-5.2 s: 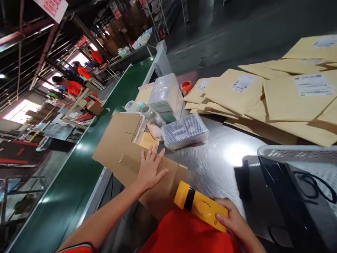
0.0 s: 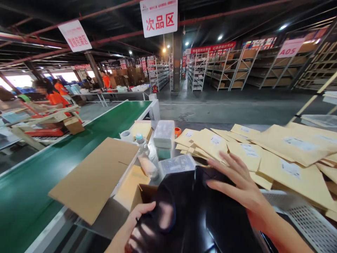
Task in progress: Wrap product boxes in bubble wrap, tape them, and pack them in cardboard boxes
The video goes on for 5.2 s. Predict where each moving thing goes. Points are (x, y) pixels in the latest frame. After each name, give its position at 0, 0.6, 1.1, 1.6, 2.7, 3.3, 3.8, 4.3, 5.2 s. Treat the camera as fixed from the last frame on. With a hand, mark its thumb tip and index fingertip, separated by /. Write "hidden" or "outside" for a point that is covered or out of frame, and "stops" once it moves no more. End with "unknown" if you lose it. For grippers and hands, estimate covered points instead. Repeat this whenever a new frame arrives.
brown cardboard box: (143, 199) (161, 241) (169, 218) (174, 222) stops
glossy black gift bag: (197, 214) (185, 201) (177, 230) (178, 224) (178, 223) (178, 223) (178, 223) hidden hidden
bubble-wrapped blue product box: (177, 166) (177, 166) (177, 166) (177, 166) (178, 170) (179, 169) (213, 152) (179, 211) (172, 216)
left hand: (156, 198)/(160, 202) (138, 210)/(140, 194) (135, 204)/(138, 196) (153, 214)/(158, 201) (161, 168)/(163, 167) unknown
right hand: (219, 194)/(207, 181) (190, 180)/(192, 170) (172, 213)/(168, 208) (169, 199)/(164, 196) (191, 162)/(194, 165) (190, 164)/(189, 167) unknown

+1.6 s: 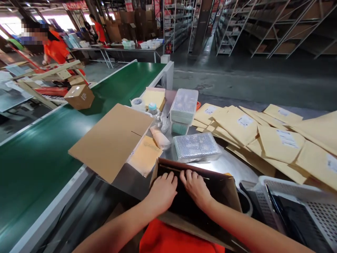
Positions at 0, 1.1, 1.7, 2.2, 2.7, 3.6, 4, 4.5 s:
bubble-wrapped blue product box: (196, 148) (194, 148) (198, 148) (296, 149) (215, 207) (195, 198) (190, 201) (184, 195)
left hand: (172, 190)/(177, 178) (184, 147)/(185, 146) unknown
right hand: (189, 179)/(182, 173) (213, 143)/(214, 145) (213, 145)/(209, 147) unknown

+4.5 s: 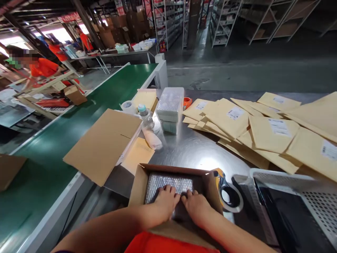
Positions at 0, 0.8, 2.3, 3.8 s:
brown cardboard box: (175, 202) (179, 194) (173, 196) (159, 193)
left hand: (171, 218)/(177, 197) (148, 178)/(150, 167) (150, 182)/(152, 168) (142, 179)/(139, 176)
right hand: (194, 209)/(183, 200) (218, 194)/(208, 177) (198, 194)/(201, 189) outside

